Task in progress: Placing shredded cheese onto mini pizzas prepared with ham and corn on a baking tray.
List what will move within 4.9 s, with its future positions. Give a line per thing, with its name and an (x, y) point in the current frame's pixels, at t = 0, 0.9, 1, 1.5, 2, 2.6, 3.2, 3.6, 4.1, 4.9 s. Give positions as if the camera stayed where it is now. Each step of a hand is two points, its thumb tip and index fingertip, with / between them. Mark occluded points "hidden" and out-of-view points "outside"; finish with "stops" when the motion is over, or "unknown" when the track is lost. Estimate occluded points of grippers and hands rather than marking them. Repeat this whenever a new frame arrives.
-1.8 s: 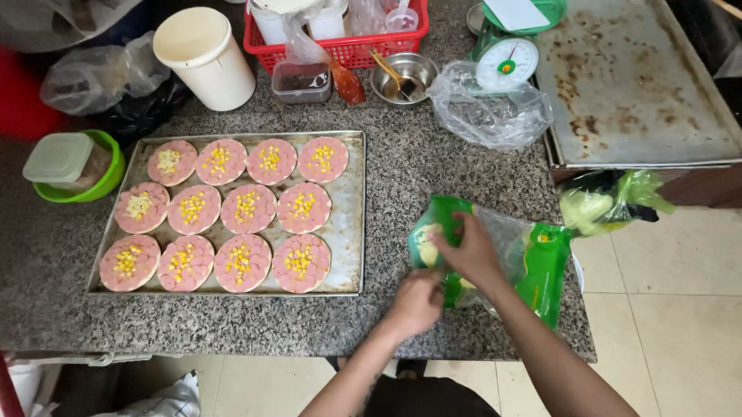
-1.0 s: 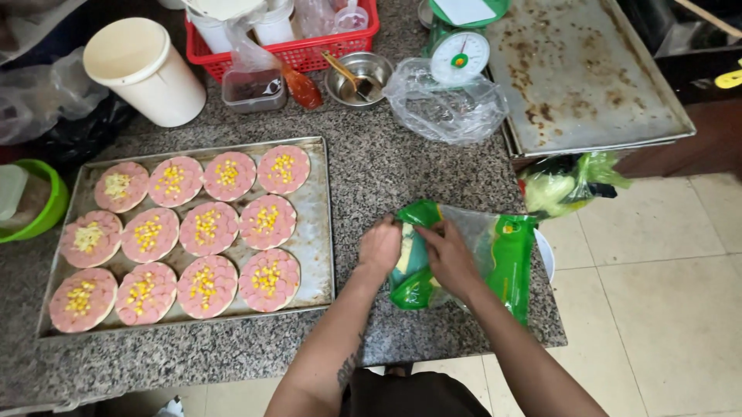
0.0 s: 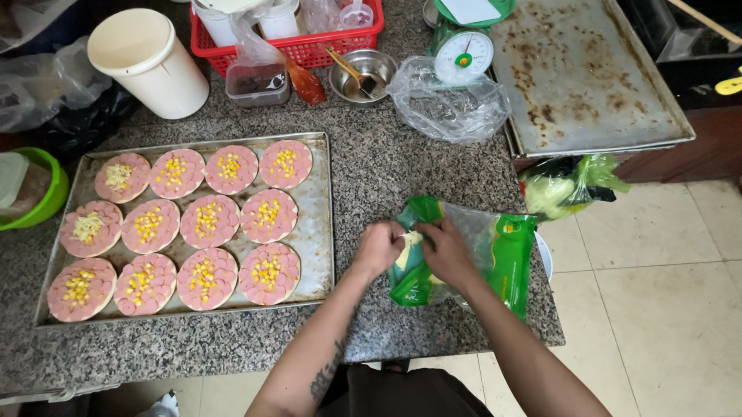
pinch of shredded cheese: (412, 237) (403, 220) (404, 217) (357, 227) (154, 277) (83, 290) (86, 289) (76, 287) (87, 286) (72, 285)
left hand: (403, 240)/(405, 237) (404, 228)/(410, 225) (404, 223)/(410, 219) (354, 227)/(359, 221) (159, 270)/(164, 257) (72, 301)/(82, 288) (66, 296)/(76, 281) (69, 289)/(74, 286) (73, 290)/(82, 284) (54, 289)/(68, 273)
right hand: (423, 245)/(415, 228) (422, 244)/(416, 225) (421, 243)/(415, 227) (384, 222)/(383, 207) (115, 248)/(130, 274) (83, 290)/(98, 285) (92, 292)/(105, 285) (83, 286)/(88, 292) (87, 288)/(97, 286) (65, 293)/(73, 286)

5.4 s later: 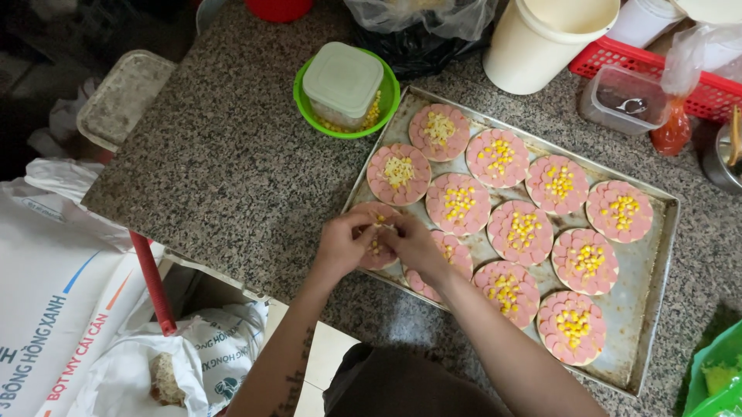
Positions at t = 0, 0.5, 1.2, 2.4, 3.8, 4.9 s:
left hand: (372, 227)/(376, 222) (370, 222)/(373, 220) (367, 221)/(368, 218) (368, 242)/(375, 227) (359, 234)/(366, 231) (437, 249)/(444, 248)
right hand: (377, 236)/(375, 231) (389, 237)/(386, 232) (392, 239)/(380, 231) (392, 233)/(385, 223) (407, 223)/(401, 215) (440, 254)/(436, 248)

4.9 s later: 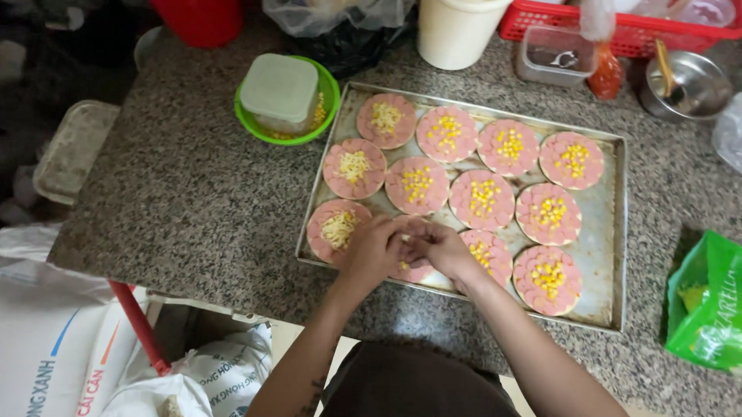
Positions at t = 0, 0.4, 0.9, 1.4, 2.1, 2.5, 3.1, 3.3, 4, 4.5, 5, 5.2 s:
green mozzarella bag: (710, 303) (710, 303) (710, 303) (710, 303) (710, 303) (710, 303) (710, 303) (710, 303) (710, 303) (725, 323) (710, 320) (708, 318)
left hand: (401, 236)/(408, 234) (410, 245)/(417, 241) (413, 248)/(417, 243) (407, 241)/(414, 239) (404, 248)/(405, 244) (412, 252)/(415, 246) (401, 252)/(407, 239) (402, 250)/(409, 246) (430, 239)/(428, 229) (673, 291)/(673, 276) (702, 299)/(680, 279) (699, 304)/(672, 281)
right hand: (409, 241)/(406, 236) (423, 244)/(419, 236) (414, 246)/(414, 241) (421, 253)/(412, 247) (420, 250)/(416, 246) (420, 248)/(416, 239) (429, 242)/(420, 239) (438, 237)/(428, 234) (552, 236)/(541, 231) (715, 307)/(734, 305) outside (728, 315)/outside

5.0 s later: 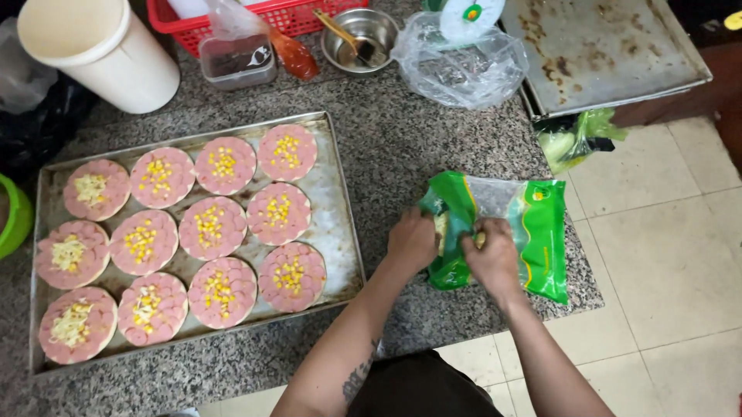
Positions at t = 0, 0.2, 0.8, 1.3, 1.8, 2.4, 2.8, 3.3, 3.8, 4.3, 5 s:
pinch of shredded cheese: hidden hidden hidden (430, 217) (406, 203) (223, 277) (132, 326) (145, 314) stops
left hand: (439, 234)/(427, 221) (443, 238)/(428, 223) (428, 232)/(425, 233) (429, 220)/(424, 233) (413, 207)/(405, 206) (235, 280)/(236, 275) (144, 321)/(147, 308) (120, 327)/(132, 320) (134, 328)/(143, 334) (146, 312)/(151, 311) (135, 317)/(142, 309)
right hand: (466, 240)/(474, 234) (457, 241)/(471, 237) (437, 252)/(462, 235) (436, 249)/(461, 229) (427, 243)/(460, 223) (225, 262)/(243, 257) (135, 320)/(140, 308) (160, 322)/(171, 308) (172, 311)/(177, 304) stops

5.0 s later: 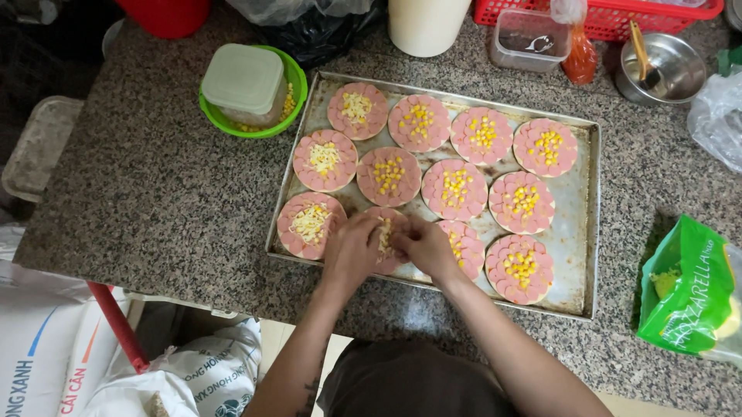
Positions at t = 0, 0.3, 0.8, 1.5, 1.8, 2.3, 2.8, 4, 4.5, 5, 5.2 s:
left hand: (380, 233)/(382, 228) (394, 241)/(397, 230) (387, 230)/(397, 221) (368, 223)/(369, 219) (365, 233)/(365, 231) (391, 230)/(392, 230) (382, 230)/(380, 232) (383, 159)/(385, 160) (377, 156)/(387, 158) (388, 212)/(396, 155) (394, 208)/(400, 161)
right hand: (392, 238)/(393, 233) (401, 239)/(394, 231) (396, 226)/(398, 224) (401, 223)/(398, 223) (397, 230)/(395, 222) (388, 228)/(390, 220) (402, 228)/(400, 227) (406, 148)/(400, 156) (420, 136)/(401, 143) (431, 144)/(402, 150) (438, 146)/(410, 153)

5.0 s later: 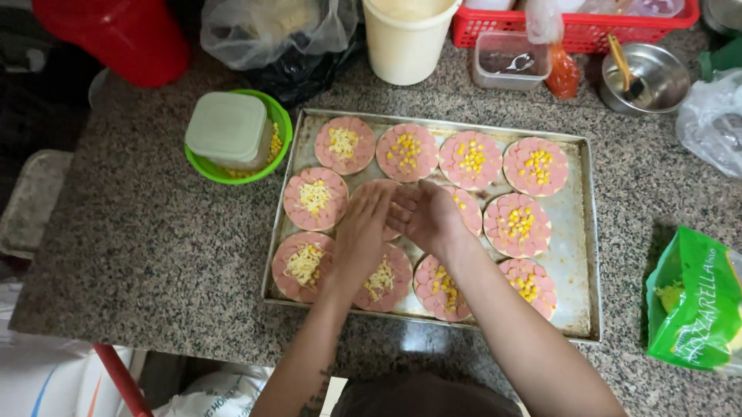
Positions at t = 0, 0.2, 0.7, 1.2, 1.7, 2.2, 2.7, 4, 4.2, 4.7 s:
green mozzarella bag: (699, 301) (699, 301) (699, 301) (715, 312) outside outside (729, 316) (709, 305) stops
pinch of shredded cheese: hidden hidden hidden hidden hidden (659, 279) (655, 268) (407, 211) (394, 206) (395, 208)
left hand: (384, 247)/(387, 190) (390, 242)/(392, 195) (458, 242)/(475, 211) (673, 301)/(680, 282) (661, 296)/(662, 281) (655, 281)/(651, 282) (660, 272)/(659, 273) (410, 216)/(415, 211) (394, 215)/(397, 207) (384, 204)/(390, 197)
right hand: (421, 179)/(393, 186) (428, 180)/(401, 187) (619, 225)/(613, 221) (706, 303)/(710, 283) (728, 314)/outside (722, 307)/(701, 282) (663, 294)/(670, 282) (406, 202)/(405, 197) (392, 206)/(398, 201) (400, 210)/(402, 202)

